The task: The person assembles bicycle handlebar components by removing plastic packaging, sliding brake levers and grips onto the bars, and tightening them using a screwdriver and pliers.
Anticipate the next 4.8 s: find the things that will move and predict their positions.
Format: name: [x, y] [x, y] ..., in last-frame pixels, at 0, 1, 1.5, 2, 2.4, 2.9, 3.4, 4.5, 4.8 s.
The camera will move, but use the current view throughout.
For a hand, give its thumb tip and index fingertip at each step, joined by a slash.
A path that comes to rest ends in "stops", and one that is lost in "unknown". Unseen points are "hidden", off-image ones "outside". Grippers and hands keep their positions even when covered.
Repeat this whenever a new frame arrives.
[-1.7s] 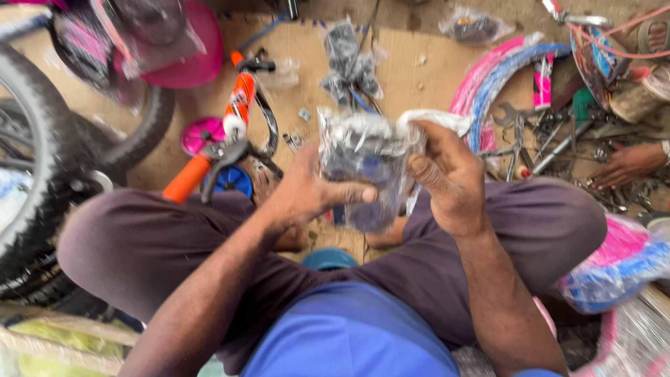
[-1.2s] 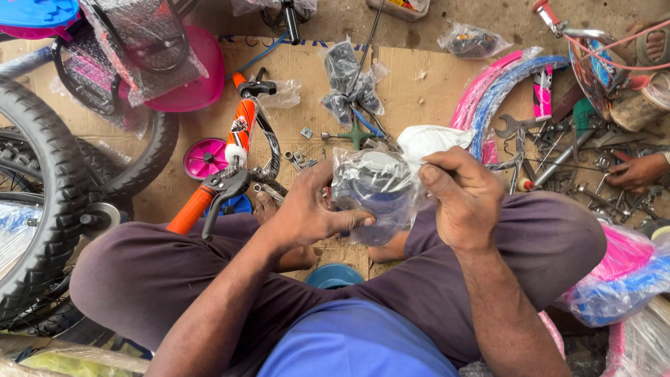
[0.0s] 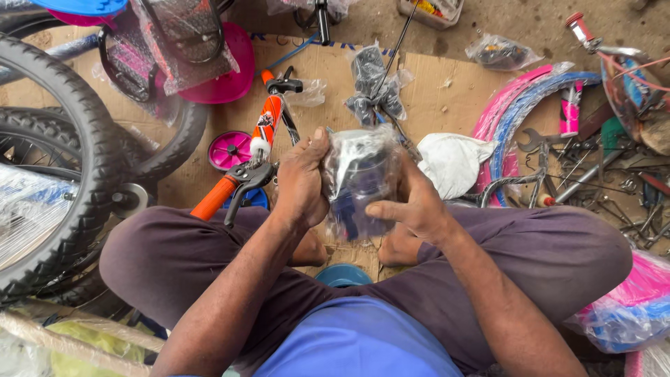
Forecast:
clear plastic bag with dark bottle: [362, 182] [450, 134] [388, 159] [371, 177] [374, 194] [365, 171] [365, 168] [360, 222] [359, 209]
left hand: [319, 130]/[332, 142] [345, 178]/[340, 179] [357, 151]/[352, 145] [360, 168]/[359, 157] [370, 182]/[367, 177] [367, 194]/[367, 181] [360, 187]/[355, 179] [363, 187]/[363, 182] [366, 186]/[363, 183]
right hand: [367, 215]/[385, 139] [477, 152]/[454, 124] [413, 196]/[417, 137] [377, 185]/[393, 166] [395, 171]/[393, 166] [383, 184]/[392, 170] [409, 173]/[404, 180] [392, 177]/[393, 169] [376, 178]/[381, 156]

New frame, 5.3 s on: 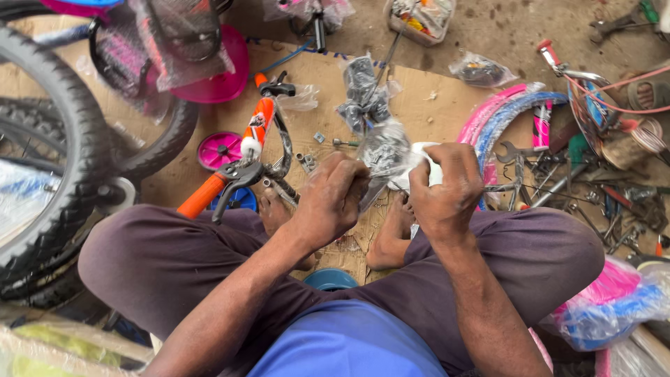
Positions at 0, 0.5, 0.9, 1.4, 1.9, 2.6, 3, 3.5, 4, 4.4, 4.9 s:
clear plastic bag with dark bottle: [381, 159] [379, 165] [385, 182] [393, 161] [394, 183] [375, 173] [368, 209] [372, 214] [390, 239] [390, 236] [382, 244]
black plastic ring clamp holder: hidden hidden [355, 202] [359, 170] [332, 168] hidden hidden hidden hidden [338, 149] [338, 149]
left hand: [365, 181]/[363, 172] [387, 186]/[384, 179] [356, 183]/[353, 177] [374, 193]/[358, 140] [346, 193]/[349, 149] [353, 184]/[325, 139] [325, 156]/[298, 128] [336, 169]/[316, 146] [334, 170]/[313, 151] [331, 164]/[315, 153] [356, 170]/[344, 157]
right hand: [426, 161]/[428, 155] [392, 171]/[392, 158] [444, 154]/[451, 154] [440, 156]/[442, 154] [487, 157]/[492, 153] [389, 165]/[364, 159] [388, 187]/[370, 181] [394, 194]/[369, 191] [409, 208]/[373, 205] [413, 214]/[385, 220] [403, 232]/[382, 234]

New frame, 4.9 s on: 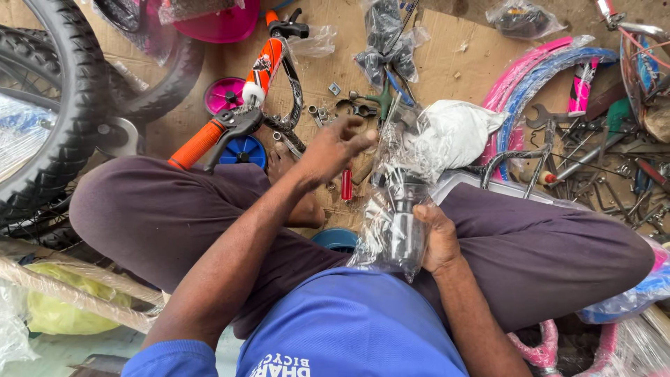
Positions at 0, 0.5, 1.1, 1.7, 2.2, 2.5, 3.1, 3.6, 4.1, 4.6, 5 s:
clear plastic bag with dark bottle: [396, 215] [394, 205] [382, 210] [366, 208] [368, 209] [368, 210] [372, 200] [541, 103] [543, 116] stops
handlebar with orange grips and pad: [283, 127] [283, 127] [283, 127] [283, 127] [283, 127] [283, 127] [283, 127] [283, 127] [278, 125] [278, 124] [241, 45]
left hand: [373, 135]/[361, 120] [371, 173]/[363, 151] [350, 158]/[344, 155] [382, 215]/[385, 179] [390, 219]/[390, 180] [387, 207]/[383, 181] [395, 198]/[382, 162] [324, 152]/[305, 143] [293, 140]/[274, 136] [300, 125]/[262, 110] [269, 64]/[249, 64]
right hand: [419, 204]/[396, 204] [401, 213]/[386, 205] [401, 202]/[384, 201] [441, 170]/[434, 167] [451, 149]/[441, 128] [475, 121]/[465, 123] [383, 176]/[392, 166] [516, 110]/[563, 86] [388, 119]/[388, 107] [324, 140]/[330, 123] [350, 143]/[354, 137]

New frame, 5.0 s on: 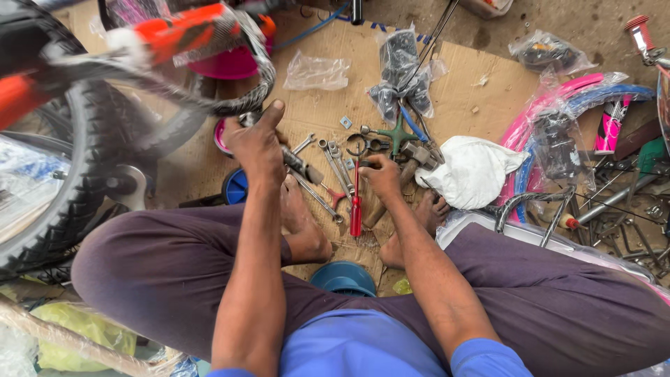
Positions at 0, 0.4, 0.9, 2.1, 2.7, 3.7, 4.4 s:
handlebar with orange grips and pad: [246, 110] [124, 178] [178, 207] [178, 342] [217, 258] outside outside
black plastic ring clamp holder: [362, 145] [372, 161] [392, 173] outside [324, 255] outside outside
left hand: [279, 105]/[259, 104] [180, 124]/[175, 118] [218, 114]/[203, 111] [278, 164]/[231, 126] [242, 141]/[252, 124] [339, 247]/[329, 235] [394, 219]/[376, 220]
right hand: [361, 170]/[365, 164] [380, 169]/[386, 152] [395, 144]/[401, 150] [351, 247]/[359, 192] [381, 170]/[385, 162] [444, 295]/[432, 259] [451, 233]/[399, 246]

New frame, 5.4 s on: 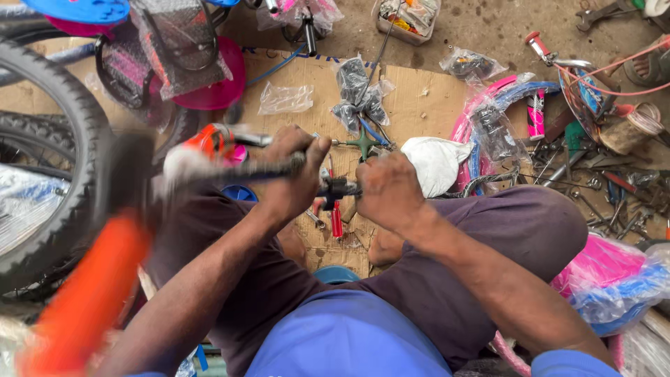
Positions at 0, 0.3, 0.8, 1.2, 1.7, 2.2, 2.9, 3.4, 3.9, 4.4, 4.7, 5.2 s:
handlebar with orange grips and pad: [293, 168] [300, 190] [301, 170] [314, 194] [288, 165] [286, 170] [219, 119] [213, 106] [214, 116] [224, 108] [225, 113] [224, 124]
black plastic ring clamp holder: [335, 191] [336, 203] [340, 184] [347, 199] [334, 182] [334, 192] [281, 119] [271, 110] [275, 119] [287, 122] [290, 127] [282, 140]
long steel ring spanner: hidden hidden hidden hidden hidden hidden hidden hidden [335, 158] [354, 106] [344, 114] [378, 110]
left hand: [330, 145]/[319, 158] [340, 171]/[329, 173] [339, 147]/[329, 154] [355, 172]/[344, 171] [330, 135]/[319, 142] [322, 144]/[316, 157] [212, 73]/[235, 88] [191, 71]/[226, 85] [197, 73]/[220, 87] [224, 67]/[247, 87] [224, 75]/[250, 93] [221, 83]/[248, 101]
right hand: [370, 196]/[371, 189] [345, 227]/[361, 209] [374, 180]/[372, 167] [342, 215]/[359, 196] [351, 198]/[350, 161] [353, 206]/[359, 181] [320, 196]/[326, 188] [325, 189]/[325, 186] [335, 167]/[334, 171] [387, 172]/[379, 131] [372, 178]/[381, 138] [377, 171]/[380, 132]

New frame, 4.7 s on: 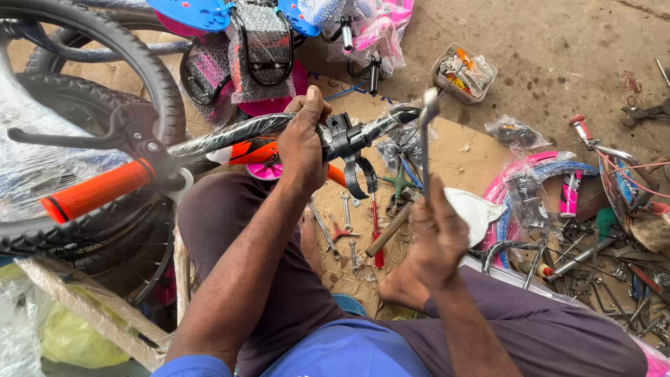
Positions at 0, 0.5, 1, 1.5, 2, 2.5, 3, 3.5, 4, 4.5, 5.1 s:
handlebar with orange grips and pad: [298, 124] [295, 132] [298, 131] [304, 134] [304, 132] [300, 133] [309, 145] [333, 169] [321, 151] [340, 182] [339, 178]
black plastic ring clamp holder: [350, 150] [340, 159] [339, 161] [342, 165] [337, 166] [335, 164] [349, 169] [366, 182] [356, 178] [365, 191] [360, 195]
long steel ring spanner: [426, 145] [445, 150] [444, 143] [472, 157] [455, 154] [426, 162] [398, 196] hidden hidden hidden hidden
left hand: [309, 93]/[324, 113] [305, 99]/[320, 119] [309, 98]/[321, 118] [318, 101]/[327, 122] [318, 106]/[330, 127] [314, 105]/[326, 125] [324, 112]/[331, 130] [366, 139]/[355, 147] [348, 127]/[347, 145] [374, 153]/[361, 151] [381, 173]/[370, 150]
right hand: [416, 211]/[435, 177] [417, 208]/[428, 174] [415, 212]/[420, 180] [383, 228]/[385, 200] [387, 233]/[389, 228] [405, 221]/[412, 187] [387, 237]/[391, 219] [348, 212]/[361, 175] [349, 212]/[345, 194] [372, 204]/[379, 197] [366, 165]/[363, 161]

